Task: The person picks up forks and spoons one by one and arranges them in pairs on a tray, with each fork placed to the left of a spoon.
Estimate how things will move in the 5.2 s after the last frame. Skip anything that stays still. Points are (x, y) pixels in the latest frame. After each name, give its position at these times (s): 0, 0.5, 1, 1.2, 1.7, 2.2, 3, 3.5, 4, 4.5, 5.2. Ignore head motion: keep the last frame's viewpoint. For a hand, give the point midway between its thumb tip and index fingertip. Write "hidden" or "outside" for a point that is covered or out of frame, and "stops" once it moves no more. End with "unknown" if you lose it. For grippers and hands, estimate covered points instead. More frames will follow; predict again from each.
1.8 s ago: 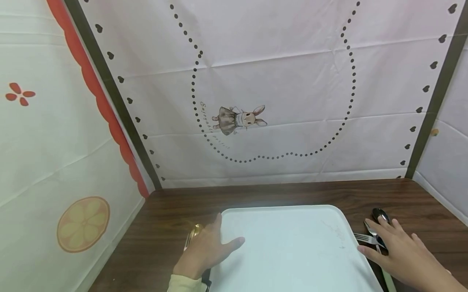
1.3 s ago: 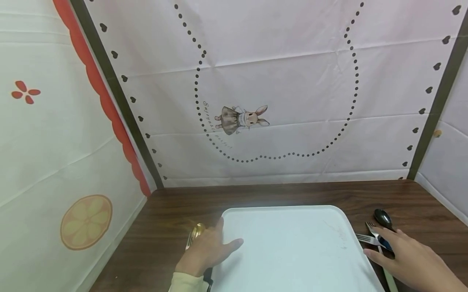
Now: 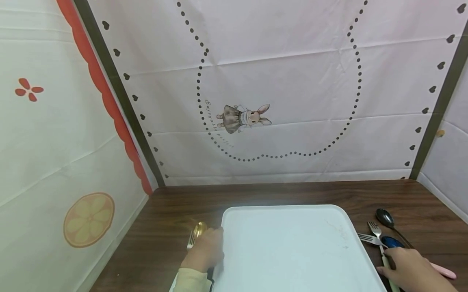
fork with green handle: (384, 256) (386, 260) (387, 259) (387, 258) (384, 250) (379, 247) (380, 236) (375, 238) (365, 241) (359, 244) (349, 248)
fork with pink handle: (379, 242) (379, 245) (380, 244) (379, 243) (378, 239) (369, 234) (375, 225) (388, 257) stops
right hand: (370, 266) (374, 268) (375, 262) (374, 257) (375, 245) (367, 242) (368, 231) (363, 232) (357, 237) (349, 239) (339, 247)

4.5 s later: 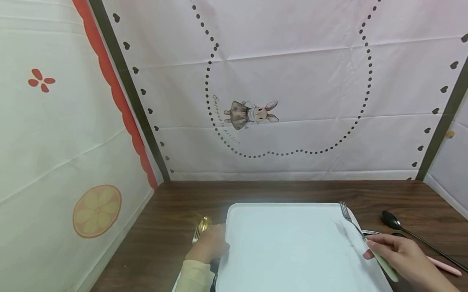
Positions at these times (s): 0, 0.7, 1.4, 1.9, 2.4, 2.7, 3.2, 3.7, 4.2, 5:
fork with green handle: (368, 243) (357, 246) (349, 252) (344, 254) (344, 257) (343, 257) (340, 251) stops
right hand: (355, 238) (345, 245) (335, 251) (331, 255) (334, 268) (336, 278) (333, 272) (333, 271) (339, 274) (350, 272)

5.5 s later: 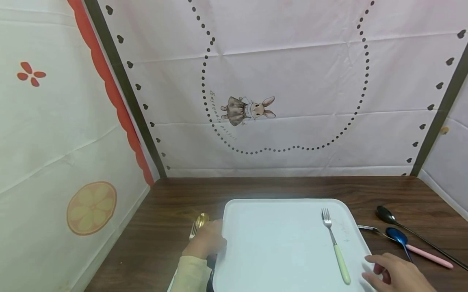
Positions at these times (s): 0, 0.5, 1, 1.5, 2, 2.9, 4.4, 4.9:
right hand: (351, 266) (356, 267) (359, 268) (363, 269) (371, 269) (384, 271) unknown

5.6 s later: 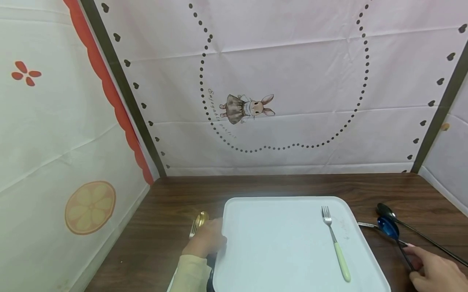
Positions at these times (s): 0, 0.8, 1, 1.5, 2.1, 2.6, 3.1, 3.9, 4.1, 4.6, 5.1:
long blue spoon: (407, 259) (400, 257) (397, 257) (393, 256) (389, 256) (385, 255) (382, 255) (375, 254) (374, 252) (369, 252) (367, 251)
right hand: (398, 261) (389, 261) (387, 260) (384, 258) (379, 255) (375, 254) (371, 254) (364, 252) (363, 251) (360, 250) (355, 248)

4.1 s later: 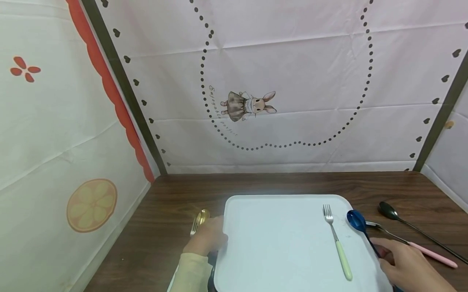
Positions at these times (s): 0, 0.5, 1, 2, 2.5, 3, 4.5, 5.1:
long blue spoon: (376, 251) (371, 251) (369, 250) (362, 251) (361, 249) (360, 251) stops
right hand: (365, 250) (361, 249) (357, 247) (350, 245) (346, 244) (342, 241) (347, 258) (351, 254)

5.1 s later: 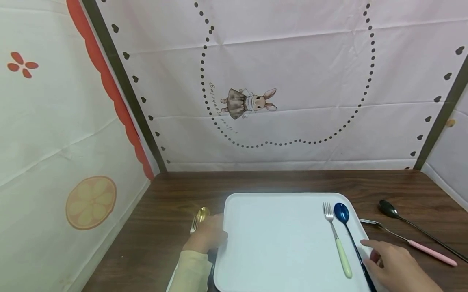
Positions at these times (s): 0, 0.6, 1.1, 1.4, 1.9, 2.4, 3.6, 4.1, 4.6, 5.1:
fork with pink handle: (410, 242) (410, 242) (410, 242) (410, 242) (410, 242) (410, 242) (410, 242) (404, 244) stops
right hand: (351, 252) (359, 251) (365, 249) (369, 247) (373, 246) (378, 244) (385, 244) (390, 244) (396, 247) (395, 248)

